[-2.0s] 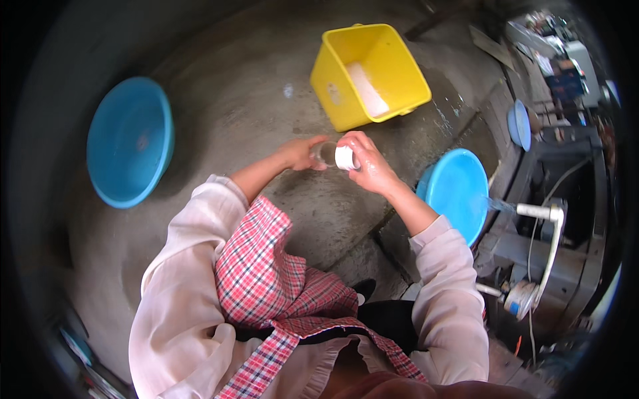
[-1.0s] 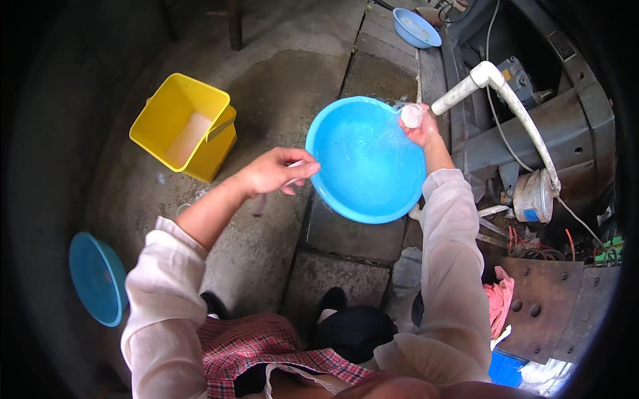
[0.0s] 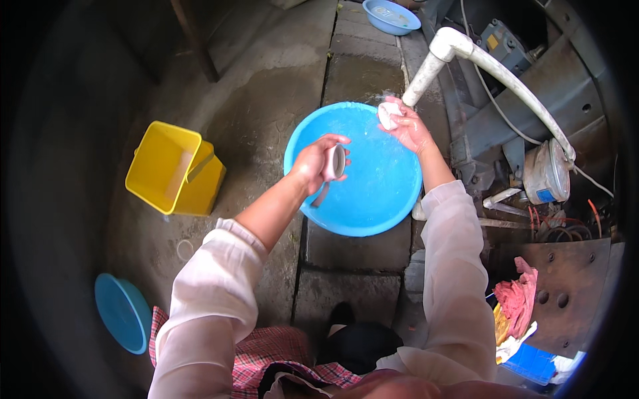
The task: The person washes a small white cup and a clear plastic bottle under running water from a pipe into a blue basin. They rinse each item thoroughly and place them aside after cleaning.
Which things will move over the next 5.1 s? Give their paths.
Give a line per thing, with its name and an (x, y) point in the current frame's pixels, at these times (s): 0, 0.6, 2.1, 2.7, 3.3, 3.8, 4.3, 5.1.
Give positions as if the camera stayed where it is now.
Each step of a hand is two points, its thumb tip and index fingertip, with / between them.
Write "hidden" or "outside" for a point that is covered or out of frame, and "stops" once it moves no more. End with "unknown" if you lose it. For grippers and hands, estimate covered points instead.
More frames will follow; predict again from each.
small white strainer cup: (389, 116) (396, 130) (240, 272) (210, 272) (179, 214) (240, 194) (269, 201) (274, 220)
pale pink bottle lid with strap: (334, 162) (378, 139) (230, 282) (206, 283) (189, 232) (242, 219) (263, 219) (263, 235)
left hand: (334, 140)/(347, 143) (386, 116)/(389, 115) (235, 260)/(243, 259) (203, 261)/(213, 258) (174, 201)/(189, 197) (226, 179)/(246, 170) (260, 191)/(272, 177) (260, 212)/(272, 195)
right hand: (393, 115)/(387, 98) (406, 116)/(393, 125) (193, 178)/(191, 177) (192, 177)/(194, 177) (182, 238)/(168, 222) (246, 211)/(235, 185) (272, 199)/(278, 194) (266, 204)/(259, 204)

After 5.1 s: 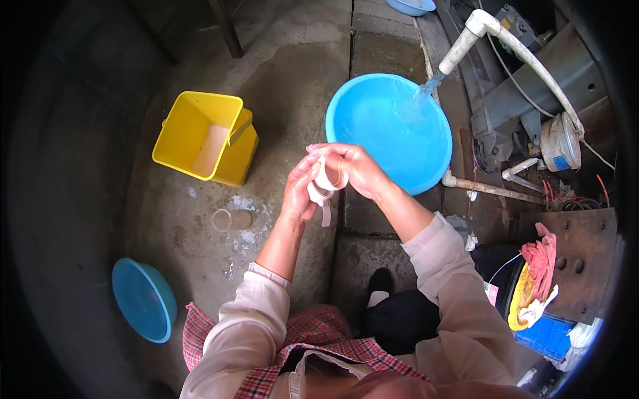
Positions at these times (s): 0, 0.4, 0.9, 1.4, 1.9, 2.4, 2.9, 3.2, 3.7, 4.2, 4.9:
small white strainer cup: (332, 175) (333, 172) (322, 161) (332, 172) (333, 173) (328, 169) (326, 159) (323, 160) (329, 170) (336, 164) (338, 161)
pale pink bottle lid with strap: (318, 192) (318, 187) (310, 185) (316, 190) (321, 192) (312, 188) (320, 182) (320, 182) (325, 187) (325, 177) (320, 168)
left hand: (317, 167)/(326, 152) (318, 169)/(325, 155) (301, 154)/(315, 144) (312, 160)/(325, 152) (317, 159)/(332, 153) (307, 156)/(319, 152) (304, 151)/(320, 147) (306, 149)/(323, 149) (316, 155)/(327, 156) (338, 167)/(331, 156) (332, 158)/(331, 153)
right hand: (325, 157)/(316, 159) (330, 150)/(319, 153) (324, 181)/(327, 139) (325, 180)/(320, 151) (317, 170)/(320, 150) (319, 189)/(319, 148) (322, 172)/(325, 170) (330, 172)/(335, 177) (326, 169)/(331, 172) (340, 149)/(334, 159) (347, 143)/(335, 149)

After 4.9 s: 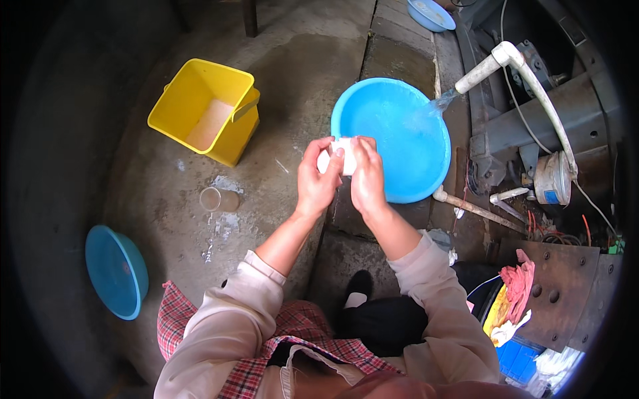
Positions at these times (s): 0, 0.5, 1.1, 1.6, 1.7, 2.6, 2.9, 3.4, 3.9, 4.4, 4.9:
small white strainer cup: (344, 157) (344, 158) (349, 154) (349, 161) (348, 158) (356, 156) (431, 106) (439, 101) (436, 100) (434, 95) (443, 113)
pale pink bottle lid with strap: (326, 161) (326, 164) (331, 163) (332, 169) (332, 167) (343, 182) (345, 185) (333, 183) (330, 183) (331, 184) (417, 114)
left hand: (340, 153)/(338, 147) (338, 156)/(332, 145) (347, 160)/(338, 141) (343, 161)/(338, 145) (342, 156)/(338, 142) (340, 146)/(352, 150) (343, 154)/(354, 160) (328, 154)/(342, 160) (325, 155)/(339, 161) (326, 159)/(335, 158) (424, 98)/(425, 105)
right hand: (357, 141)/(343, 144) (350, 141)/(341, 143) (357, 135)/(340, 131) (351, 140)/(341, 145) (356, 137)/(342, 142) (345, 165)/(353, 137) (427, 93)/(426, 90) (429, 86)/(432, 94) (434, 88)/(431, 94) (429, 87)/(429, 90) (441, 106)/(448, 105)

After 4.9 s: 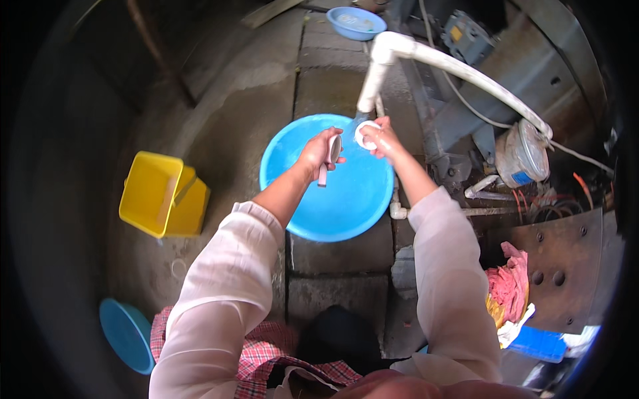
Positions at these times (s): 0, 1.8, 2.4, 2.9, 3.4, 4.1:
small white strainer cup: (367, 135) (351, 138) (348, 131) (355, 124) (365, 133) (353, 126)
pale pink bottle lid with strap: (333, 149) (337, 139) (336, 134) stops
left hand: (334, 131)/(342, 135) (338, 120)/(347, 127) (333, 116)/(342, 127) (341, 123)/(345, 130) (358, 114)/(351, 114) (338, 112)/(344, 122)
right hand: (361, 130)/(374, 123) (349, 131)/(347, 128) (345, 118)/(344, 119) (348, 111)/(351, 118) (362, 116)/(356, 120) (355, 111)/(346, 120)

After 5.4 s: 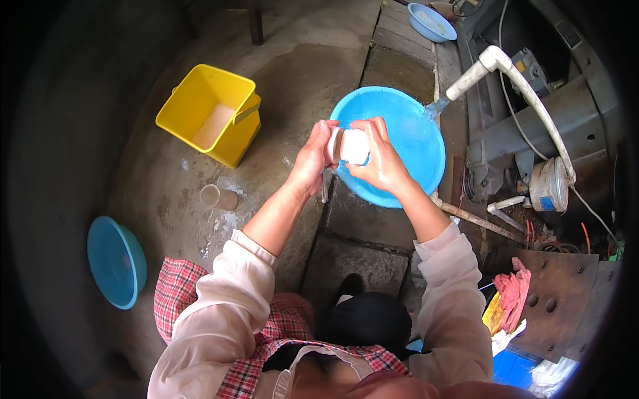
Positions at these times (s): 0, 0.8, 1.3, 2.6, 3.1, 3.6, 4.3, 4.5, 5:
clear plastic bottle: (219, 198) (219, 198) (219, 198) (370, 129) (433, 99) (427, 129) (438, 112) (434, 104) (421, 123)
small white strainer cup: (354, 146) (324, 152) (326, 153) (175, 181) (198, 188) (207, 181) (202, 179) (200, 184) (204, 184)
pale pink bottle lid with strap: (334, 146) (312, 153) (316, 154) (166, 174) (188, 179) (198, 172) (192, 170) (190, 175) (195, 175)
left hand: (321, 121)/(341, 126) (299, 130)/(321, 134) (309, 133)/(328, 136) (167, 157)/(179, 162) (196, 163)/(205, 171) (206, 157)/(216, 163) (200, 155)/(211, 159) (196, 159)/(209, 164) (201, 159)/(212, 166)
right hand: (350, 165)/(356, 127) (319, 163)/(329, 138) (323, 170)/(330, 136) (382, 119)/(376, 122) (438, 86)/(433, 95) (426, 127)/(442, 120) (448, 121)/(448, 99) (438, 110)/(443, 90) (423, 111)/(433, 110)

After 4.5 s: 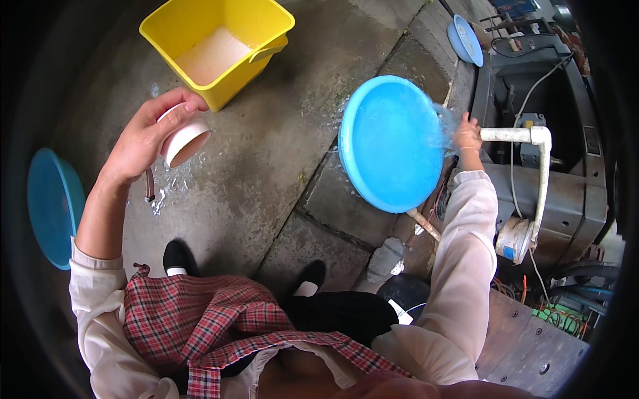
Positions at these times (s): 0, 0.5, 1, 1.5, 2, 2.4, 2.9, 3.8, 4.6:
clear plastic bottle: (455, 127) (440, 141) (446, 140) (450, 133) (467, 110) (449, 142) (446, 144) (466, 106) (445, 146)
small white strainer cup: (188, 142) (193, 143) (191, 144) (191, 146) (188, 149) (204, 147) (199, 153) (190, 156) (201, 162)
pale pink bottle lid with strap: (175, 125) (182, 125) (180, 125) (180, 127) (177, 131) (194, 128) (190, 134) (179, 139) (191, 142)
left hand: (193, 102)/(205, 111) (200, 104)/(209, 114) (202, 110)/(212, 118) (200, 107)/(212, 115) (197, 116)/(204, 124) (215, 114)/(221, 121) (213, 121)/(219, 127) (196, 118)/(205, 130) (214, 126)/(220, 133)
right hand: (453, 131)/(466, 116) (444, 129)/(449, 130) (446, 132)/(461, 136) (450, 144)/(456, 127) (455, 107)/(474, 108) (449, 132)/(459, 136) (443, 134)/(460, 136) (453, 103)/(473, 104) (445, 135)/(459, 137)

